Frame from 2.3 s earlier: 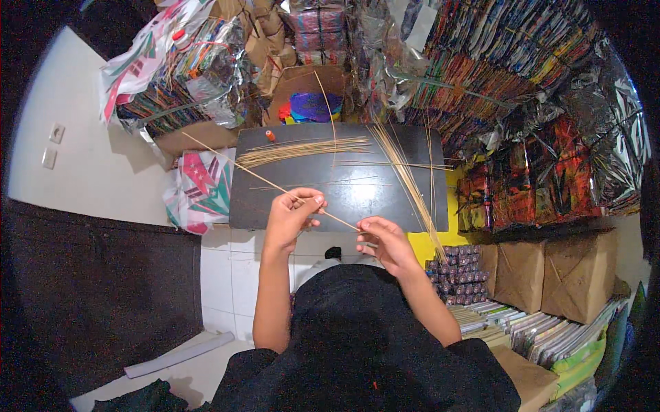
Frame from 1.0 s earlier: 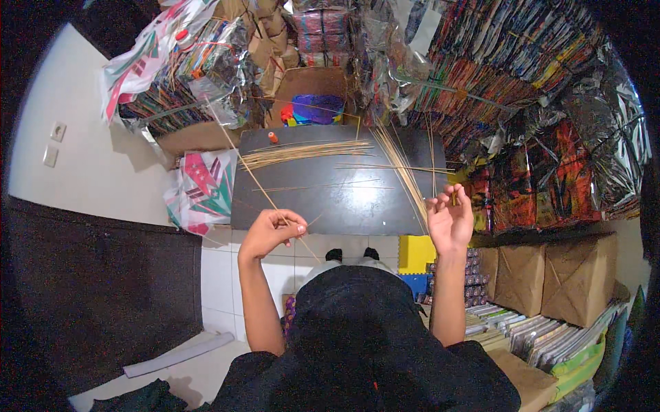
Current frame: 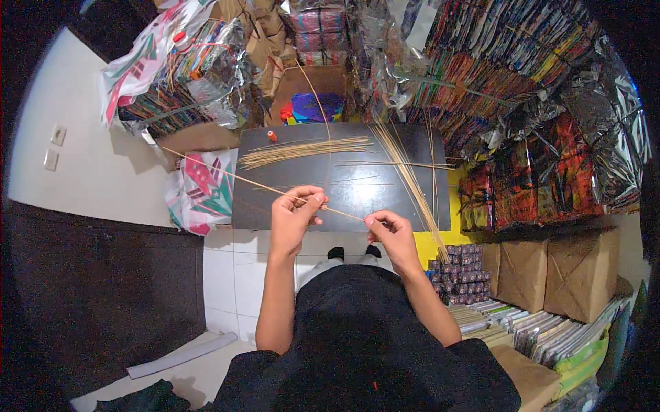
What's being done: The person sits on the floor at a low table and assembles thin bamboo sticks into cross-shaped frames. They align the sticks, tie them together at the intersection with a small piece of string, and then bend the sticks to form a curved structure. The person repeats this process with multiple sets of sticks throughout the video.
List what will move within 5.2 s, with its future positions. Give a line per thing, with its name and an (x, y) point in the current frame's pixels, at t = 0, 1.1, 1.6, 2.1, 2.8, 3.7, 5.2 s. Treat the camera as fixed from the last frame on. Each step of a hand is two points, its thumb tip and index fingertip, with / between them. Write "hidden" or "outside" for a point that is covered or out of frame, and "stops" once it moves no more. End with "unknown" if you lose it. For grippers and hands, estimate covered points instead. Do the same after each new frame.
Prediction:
cross-shaped bamboo kite frame with string: (291, 196) (315, 185) (309, 194) (308, 198) (311, 198) (307, 197) (301, 199)
left hand: (320, 196)/(320, 190) (317, 197)/(312, 195) (369, 209)/(368, 201) (371, 212)/(370, 208) (375, 216)/(375, 211) (374, 212)/(373, 214) (369, 209)/(371, 211)
right hand: (368, 221)/(366, 223) (385, 212)/(384, 214) (380, 213)/(379, 214) (379, 214)/(379, 215) (379, 219)/(381, 219) (378, 222)/(379, 220) (376, 219)/(380, 214)

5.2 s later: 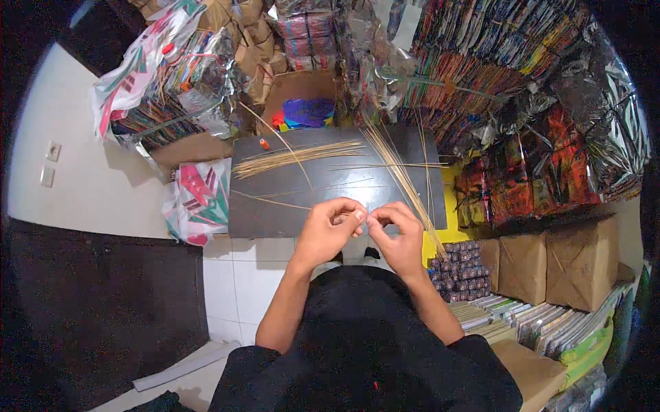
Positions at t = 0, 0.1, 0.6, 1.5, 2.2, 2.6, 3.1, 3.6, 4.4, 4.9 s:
left hand: (362, 213)/(364, 214) (363, 218)/(364, 217) (358, 213)/(356, 210) (357, 222)/(356, 219) (360, 236)/(358, 234) (360, 221)/(358, 219) (358, 215)/(358, 213) stops
right hand: (370, 222)/(373, 217) (371, 222)/(373, 217) (374, 221)/(375, 219) (369, 221)/(371, 220) (369, 226)/(371, 221) (365, 231)/(368, 222) (368, 223)/(372, 219) (369, 220)/(372, 218) (365, 219)/(360, 219) (366, 218)/(361, 218)

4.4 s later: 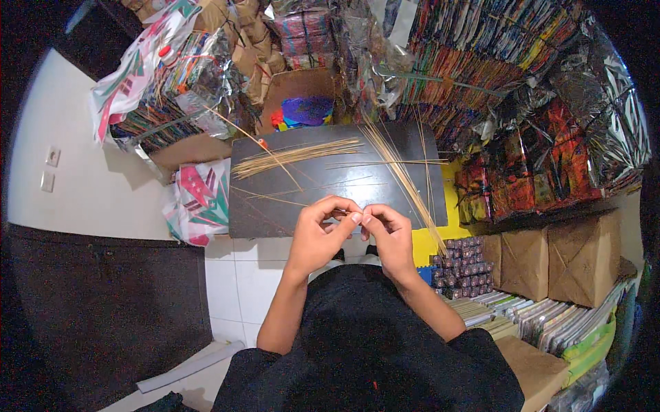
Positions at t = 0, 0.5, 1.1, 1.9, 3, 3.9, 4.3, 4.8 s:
left hand: (357, 216)/(358, 212) (357, 215)/(355, 212) (362, 221)/(362, 216) (362, 225)/(364, 214) (361, 229)/(365, 220) (360, 225)/(362, 219) stops

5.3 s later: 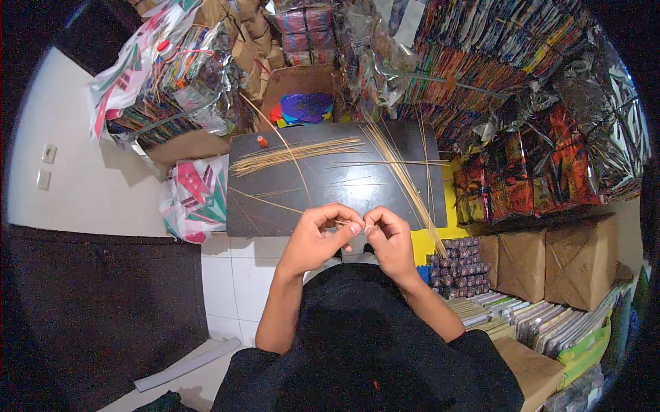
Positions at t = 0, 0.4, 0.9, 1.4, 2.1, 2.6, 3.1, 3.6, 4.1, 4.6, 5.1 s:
cross-shaped bamboo kite frame with string: (294, 210) (293, 209) (293, 208) (295, 207) (290, 206) (288, 205) (289, 203) (293, 200) (303, 188) (316, 176) (324, 170)
left hand: (359, 227)/(361, 222) (357, 221)/(356, 219) (357, 223)/(356, 219) (358, 227)/(357, 216) (353, 222)/(352, 214) (351, 221)/(349, 213) (352, 225)/(349, 211) (350, 237)/(343, 220) (338, 219)/(337, 199) (344, 221)/(346, 214) (340, 218)/(343, 214)
right hand: (366, 228)/(367, 230) (364, 226)/(366, 227) (365, 226)/(366, 227) (363, 225)/(362, 226) (363, 222)/(364, 214) (359, 225)/(361, 222) (360, 224)/(361, 222) (354, 231)/(354, 230) stops

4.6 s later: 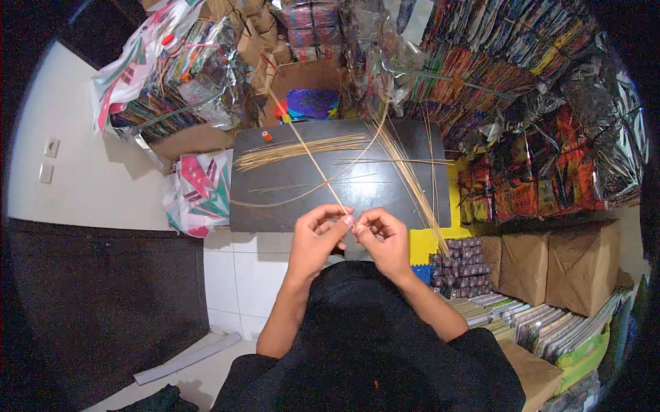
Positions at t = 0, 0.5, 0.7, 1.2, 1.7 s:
cross-shaped bamboo kite frame with string: (321, 173) (329, 167) (333, 168) (338, 172) (333, 172)
left hand: (349, 219)/(351, 212) (345, 216)/(347, 212) (344, 219)/(347, 214) (345, 226)/(347, 220) (341, 232)/(343, 221)

